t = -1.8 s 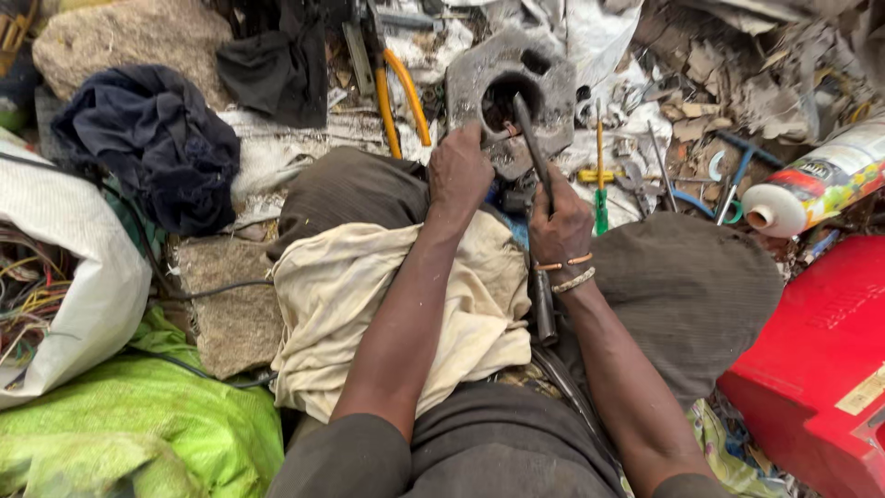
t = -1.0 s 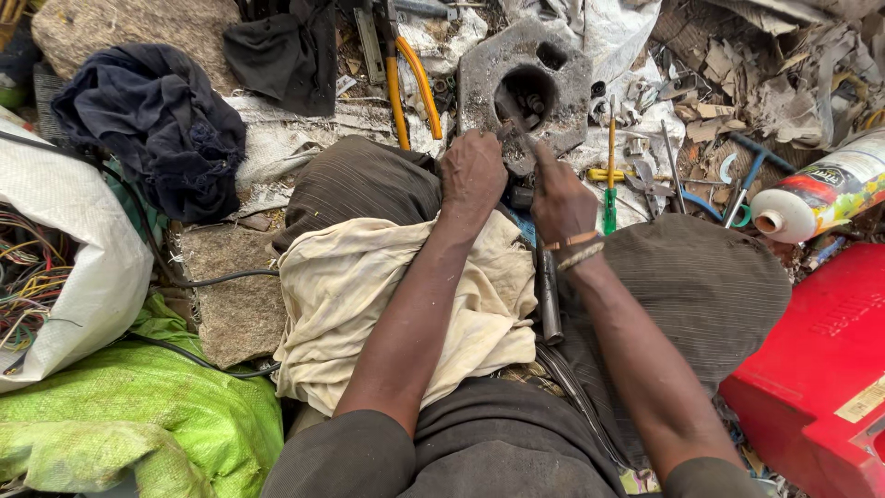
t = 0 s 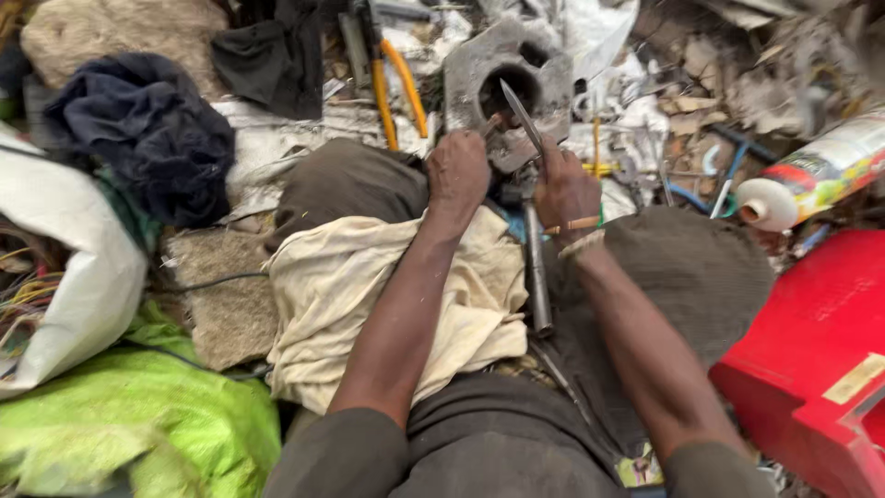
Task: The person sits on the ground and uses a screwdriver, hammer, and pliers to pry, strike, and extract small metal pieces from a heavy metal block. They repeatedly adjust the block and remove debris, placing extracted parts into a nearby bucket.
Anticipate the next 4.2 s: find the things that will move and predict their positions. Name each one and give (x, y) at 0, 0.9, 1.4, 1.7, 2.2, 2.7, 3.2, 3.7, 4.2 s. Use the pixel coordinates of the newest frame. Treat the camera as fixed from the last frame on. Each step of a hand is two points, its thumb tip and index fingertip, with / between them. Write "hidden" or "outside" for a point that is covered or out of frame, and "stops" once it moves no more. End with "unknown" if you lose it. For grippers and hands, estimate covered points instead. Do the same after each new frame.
dark metal socket wrench: (530, 130) (561, 137) (574, 173) (555, 160) (566, 157) (558, 142) (568, 142) (555, 147) (555, 147)
thin metal shaft: (487, 129) (495, 132) (496, 109) (477, 116) outside hidden hidden hidden hidden
small copper part: (496, 120) hidden hidden hidden hidden hidden hidden (550, 128) (578, 189)
left hand: (477, 141)/(475, 151) (489, 143)/(477, 147) (491, 128)/(489, 117) (459, 134)/(481, 135) outside (492, 123)/(486, 116) (513, 101)/(509, 107) (545, 133)/(559, 101) (571, 204)/(578, 180)
right hand: (543, 162)/(543, 128) (560, 166)/(567, 144) (576, 199)/(570, 201) (554, 194)/(550, 195) (565, 186)/(561, 185) (559, 187)/(566, 176) (573, 154)/(579, 145) (573, 149)/(571, 134) (588, 194)/(589, 175)

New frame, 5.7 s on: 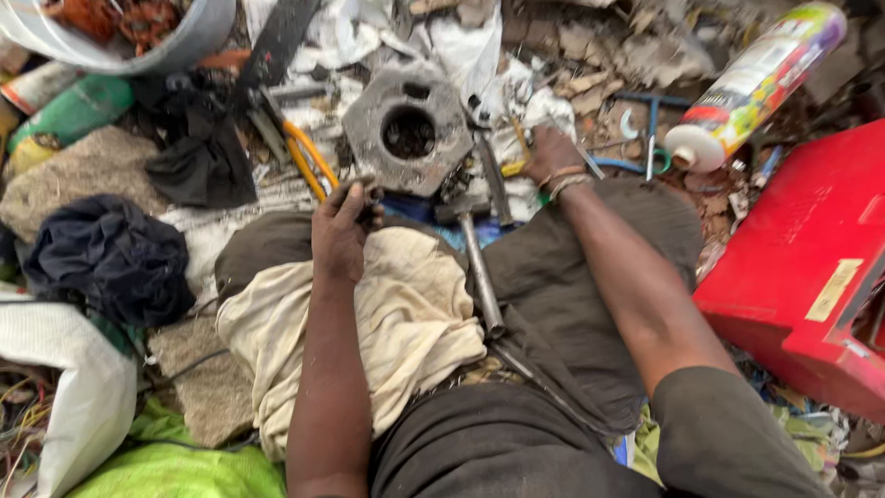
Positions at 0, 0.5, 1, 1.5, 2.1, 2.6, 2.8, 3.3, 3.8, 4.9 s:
small copper part: (371, 198) (341, 182) (268, 199) (299, 185) (324, 173) (353, 190) (365, 196) (375, 201) (375, 222) hidden
yellow-handled pliers: (297, 144) (297, 144) (297, 144) (309, 134) (428, 193) (440, 295) (437, 302) (440, 306) (437, 296) (437, 316)
green-handled screwdriver: (526, 147) (526, 138) (537, 185) stops
left hand: (354, 189)/(366, 180) (305, 185)/(329, 166) (246, 212)/(246, 187) (280, 184)/(295, 167) (307, 187)/(302, 157) (326, 198)/(356, 173) (337, 198)/(365, 172) (360, 217)/(361, 184) (347, 224)/(360, 196) (370, 211)/(396, 247)
right hand: (529, 160)/(541, 137) (519, 154)/(535, 153) (456, 165)/(462, 158) (338, 134)/(345, 127) (464, 217)/(436, 173) (470, 293)/(420, 255) (465, 297)/(416, 260) (477, 295)/(418, 258) (451, 282)/(420, 285) (461, 295)/(436, 327)

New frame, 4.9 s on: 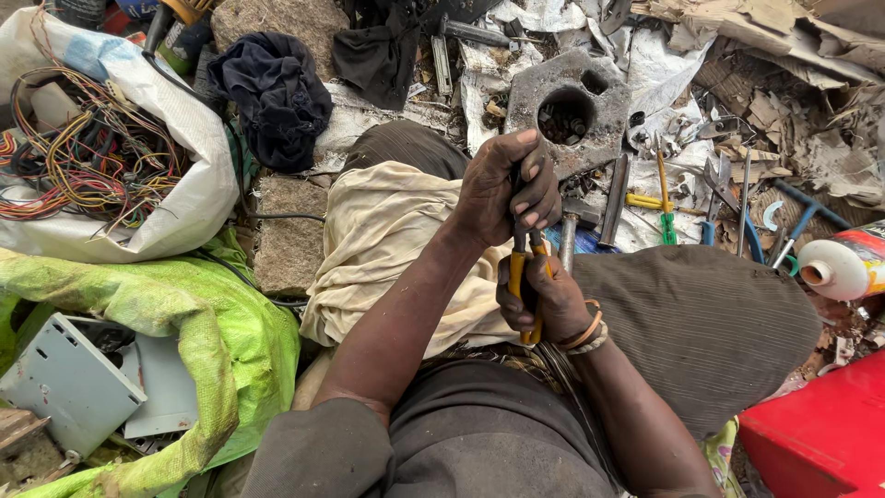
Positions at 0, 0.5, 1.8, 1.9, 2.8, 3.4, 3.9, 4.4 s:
small copper part: hidden hidden (561, 191) (561, 189) (569, 166) (576, 178) (582, 186) (576, 166)
yellow-handled pliers: (528, 252) (545, 248) (637, 191) (632, 195) (561, 252) (562, 252) (572, 260) (562, 245)
left hand: (521, 126)/(525, 170) (514, 140)/(545, 128) (573, 216)/(561, 172) (573, 213)/(562, 171) (552, 185)/(568, 152) (546, 189)/(571, 170) (561, 203)/(581, 171) (551, 167)/(587, 155)
right hand: (546, 256)/(503, 278) (562, 266)/(517, 257) (571, 202)/(618, 181) (571, 205)/(615, 184) (559, 279)/(548, 260) (555, 279)/(554, 251) (560, 279)/(554, 257) (555, 266)/(538, 273)

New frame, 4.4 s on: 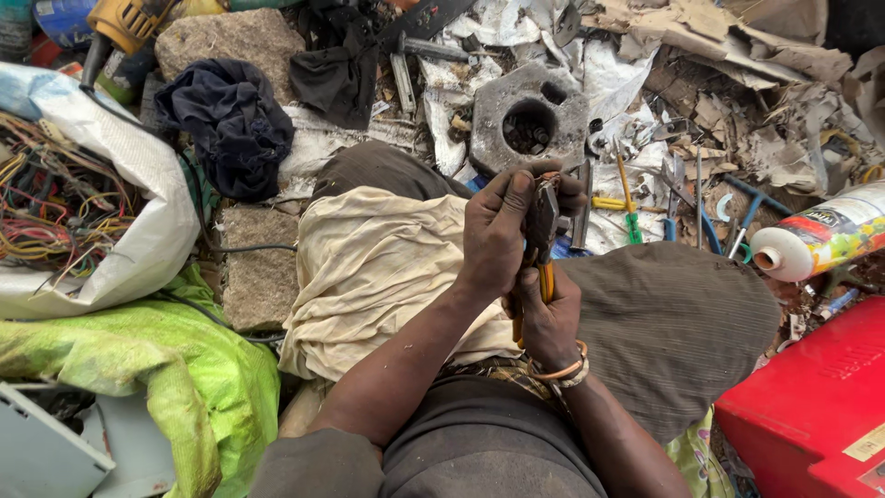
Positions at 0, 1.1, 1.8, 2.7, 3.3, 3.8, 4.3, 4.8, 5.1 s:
small copper part: (546, 177) (540, 175) (554, 185) (554, 187) (540, 184) (544, 188) (560, 190) (525, 158) (521, 99)
yellow-handled pliers: (539, 263) (546, 273) (580, 248) (563, 259) (560, 257) (557, 260) (552, 274) (564, 252) (576, 241)
left hand: (522, 179)/(556, 166) (515, 181)/(532, 160) (540, 205)/(544, 169) (547, 210)/(549, 174) (543, 205)/(541, 163) (549, 207)/(550, 171) (567, 221)/(558, 177) (529, 175)/(523, 150) (520, 104)/(522, 96)
right hand: (531, 274)/(514, 281) (567, 286)/(520, 261) (558, 252)/(580, 218) (550, 263)/(538, 253) (546, 262)/(537, 250) (552, 261)/(537, 260) (563, 279)/(534, 283) (560, 251)/(548, 251) (567, 233)/(562, 228)

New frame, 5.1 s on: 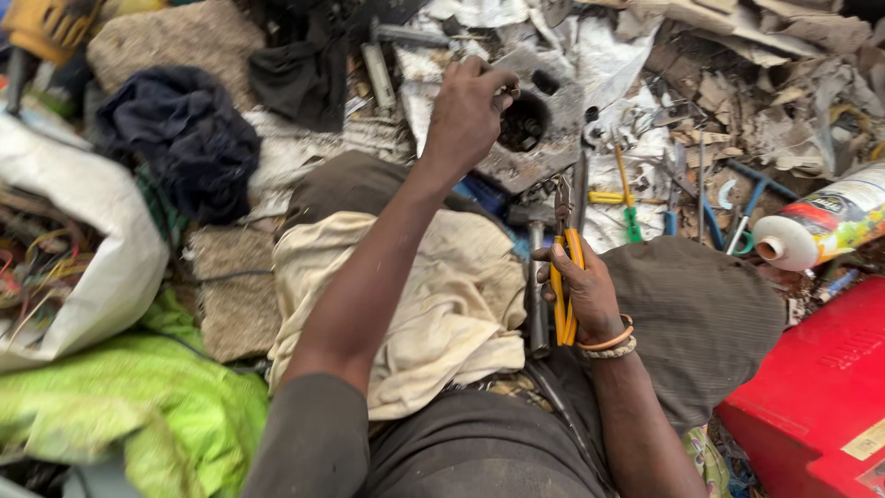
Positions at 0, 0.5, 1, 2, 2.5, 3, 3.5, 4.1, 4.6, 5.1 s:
small copper part: (509, 91) (532, 84) (533, 77) (531, 74) (531, 74) (530, 66) (530, 72) stops
yellow-handled pliers: (566, 252) (595, 138) (565, 124) (557, 128) (560, 122) (546, 123) (558, 122) (557, 117) (548, 117) (554, 126)
left hand: (507, 97)/(510, 87) (528, 86)/(526, 79) (528, 84)/(522, 83) (517, 81)/(520, 72) (511, 81)/(521, 68) (516, 88)/(518, 66) (508, 83)/(517, 65) (508, 80)/(514, 68) stops
right hand: (558, 246)/(551, 235) (575, 146)/(588, 123) (540, 150)/(576, 103) (542, 153)/(576, 103) (540, 145)/(576, 96) (541, 152)/(569, 95) (543, 146)/(576, 94) (541, 146)/(575, 95) (538, 150)/(563, 96) (536, 149)/(565, 101)

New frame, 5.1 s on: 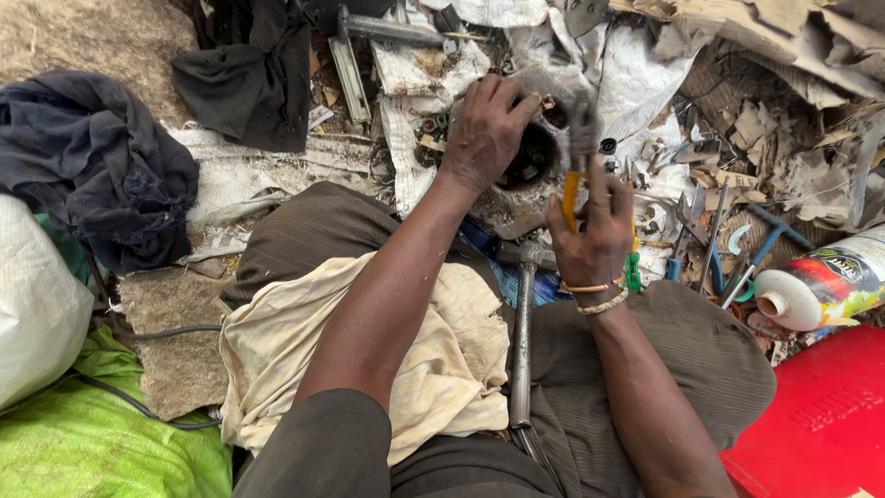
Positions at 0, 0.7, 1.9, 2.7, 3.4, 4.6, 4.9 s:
small copper part: (548, 102) (545, 95) (585, 113) (620, 411) (621, 473) (572, 494) (581, 495)
yellow-handled pliers: (577, 177) (566, 175) (595, 198) (610, 424) (610, 475) (599, 483) (614, 468)
left hand: (526, 108)/(532, 96) (519, 104)/(533, 91) (572, 118)/(562, 118) (599, 428)/(625, 384) outside/(621, 449) outside/(599, 481) outside/(601, 481)
right hand: (552, 196)/(595, 155) (552, 203)/(588, 155) (578, 219)/(574, 191) (600, 443)/(606, 390) outside/(595, 431) outside/(580, 457) (591, 489)/(568, 456)

